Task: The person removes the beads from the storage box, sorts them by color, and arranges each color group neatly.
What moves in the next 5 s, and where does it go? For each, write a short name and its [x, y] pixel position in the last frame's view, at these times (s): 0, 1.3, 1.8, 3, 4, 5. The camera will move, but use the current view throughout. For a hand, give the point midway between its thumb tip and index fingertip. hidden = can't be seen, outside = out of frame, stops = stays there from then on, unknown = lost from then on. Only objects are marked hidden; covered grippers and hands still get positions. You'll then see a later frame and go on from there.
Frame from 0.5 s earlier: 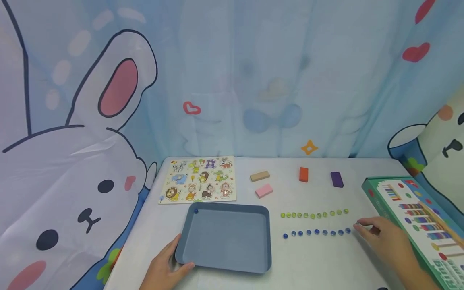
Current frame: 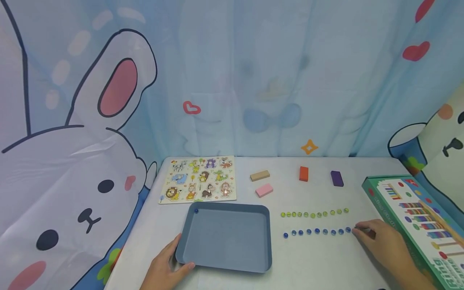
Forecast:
right hand: [362, 230] [338, 199] [289, 188] [210, 211] [200, 216] [198, 222]

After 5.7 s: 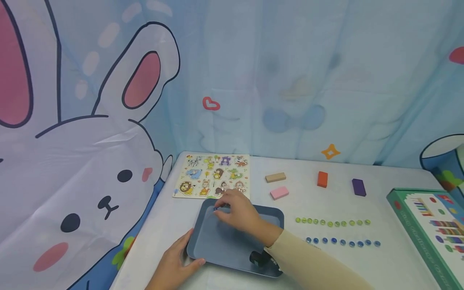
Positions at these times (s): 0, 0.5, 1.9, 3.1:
blue glass bead: [215, 209] [243, 201] [374, 217] [386, 238]
right hand: [222, 211] [250, 205] [381, 219] [394, 240]

